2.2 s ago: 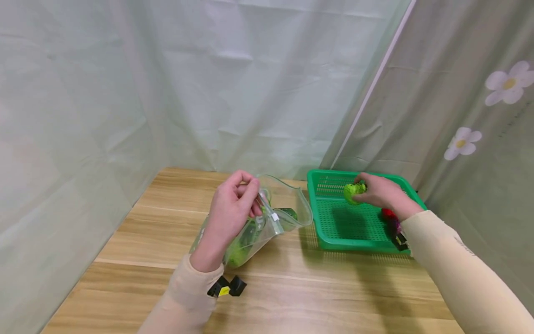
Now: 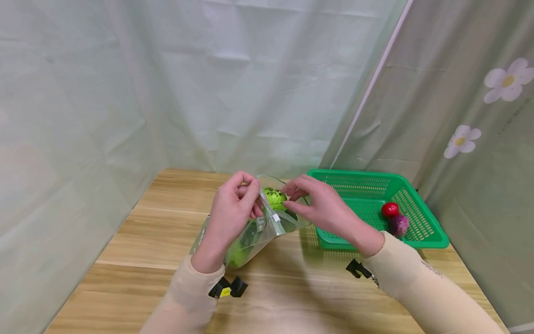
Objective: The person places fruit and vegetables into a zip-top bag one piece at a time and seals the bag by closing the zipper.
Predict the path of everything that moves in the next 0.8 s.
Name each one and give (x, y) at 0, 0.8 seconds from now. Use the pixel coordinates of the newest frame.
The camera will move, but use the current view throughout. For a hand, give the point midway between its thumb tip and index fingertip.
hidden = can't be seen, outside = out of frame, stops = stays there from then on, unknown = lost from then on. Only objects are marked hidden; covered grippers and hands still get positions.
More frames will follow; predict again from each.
light green vegetable with dark speckles: (276, 199) (263, 221)

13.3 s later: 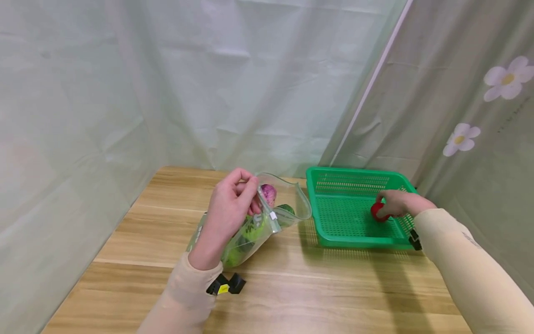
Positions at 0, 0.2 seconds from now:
red tomato: (380, 212) (371, 195)
right hand: (370, 211) (361, 197)

